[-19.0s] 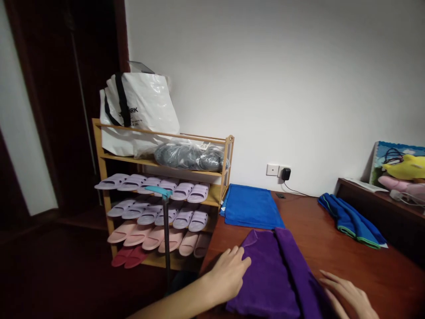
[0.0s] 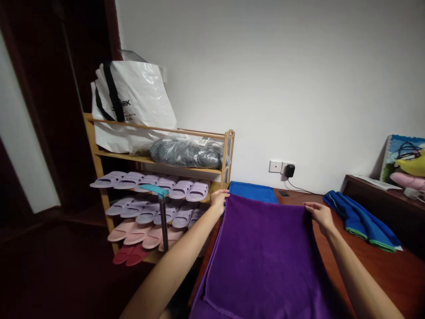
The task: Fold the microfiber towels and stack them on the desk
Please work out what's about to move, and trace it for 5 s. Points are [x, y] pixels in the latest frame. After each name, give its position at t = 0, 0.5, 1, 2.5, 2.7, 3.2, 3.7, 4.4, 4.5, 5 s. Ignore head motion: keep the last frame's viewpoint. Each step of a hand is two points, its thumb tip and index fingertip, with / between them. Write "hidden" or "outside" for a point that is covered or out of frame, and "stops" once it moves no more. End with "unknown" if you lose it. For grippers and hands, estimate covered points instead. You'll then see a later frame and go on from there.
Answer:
purple microfiber towel: [264, 261] [263, 257] [263, 262] [269, 261] [267, 262] [265, 266] [272, 282] [269, 278] stops
left hand: [228, 187]/[227, 186] [234, 193]/[235, 192] [248, 212]/[245, 204] [220, 293]/[224, 292] [240, 270]/[249, 249] [238, 289]/[245, 259] outside/[244, 297] [239, 235]/[237, 225] [237, 232]/[235, 224] [237, 236]/[234, 223]
right hand: [305, 203]/[305, 205] [297, 206]/[299, 207] [283, 221]/[284, 214] [338, 313]/[321, 280] [310, 288]/[302, 256] [302, 300]/[295, 267] unknown

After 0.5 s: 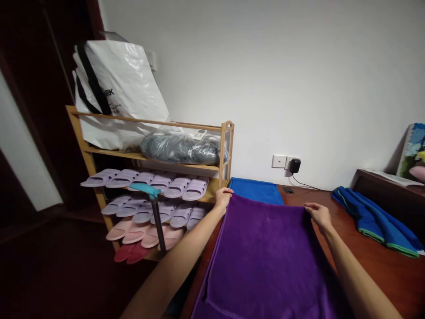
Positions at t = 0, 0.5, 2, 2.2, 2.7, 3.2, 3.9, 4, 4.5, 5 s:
purple microfiber towel: [266, 261] [266, 266] [273, 272] [270, 273] [268, 275] [277, 301] [272, 287] stops
left hand: [234, 191]/[234, 190] [249, 213]/[246, 203] outside [238, 291]/[249, 263] [235, 311]/[245, 272] outside [238, 241]/[237, 229] [236, 237]/[234, 227] [237, 241]/[234, 225] [236, 242]/[234, 224]
right hand: [304, 205]/[306, 206] [288, 222]/[289, 213] outside/[338, 300] [324, 310]/[313, 269] outside/[304, 279] unknown

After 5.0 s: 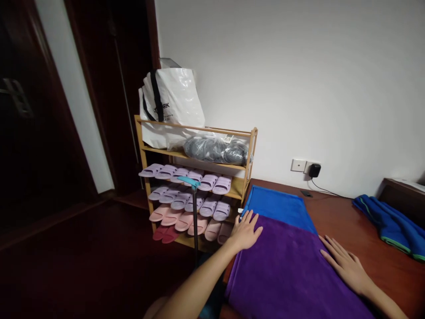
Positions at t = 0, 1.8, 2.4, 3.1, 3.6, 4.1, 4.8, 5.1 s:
purple microfiber towel: [292, 270] [320, 241] [311, 214] [283, 232] [277, 235] stops
left hand: [262, 228]/[258, 215] [254, 160]/[247, 162] [253, 148]/[247, 149] [257, 180]/[254, 179] [268, 202]/[265, 196] [268, 201]/[264, 195] [285, 230]/[287, 217] [283, 258]/[286, 238]
right hand: [323, 256]/[320, 239] outside/[418, 209] [398, 184]/[391, 183] [318, 198]/[318, 204] [291, 210]/[293, 204] [292, 210]/[293, 204] [293, 210]/[295, 203] [296, 210]/[297, 205]

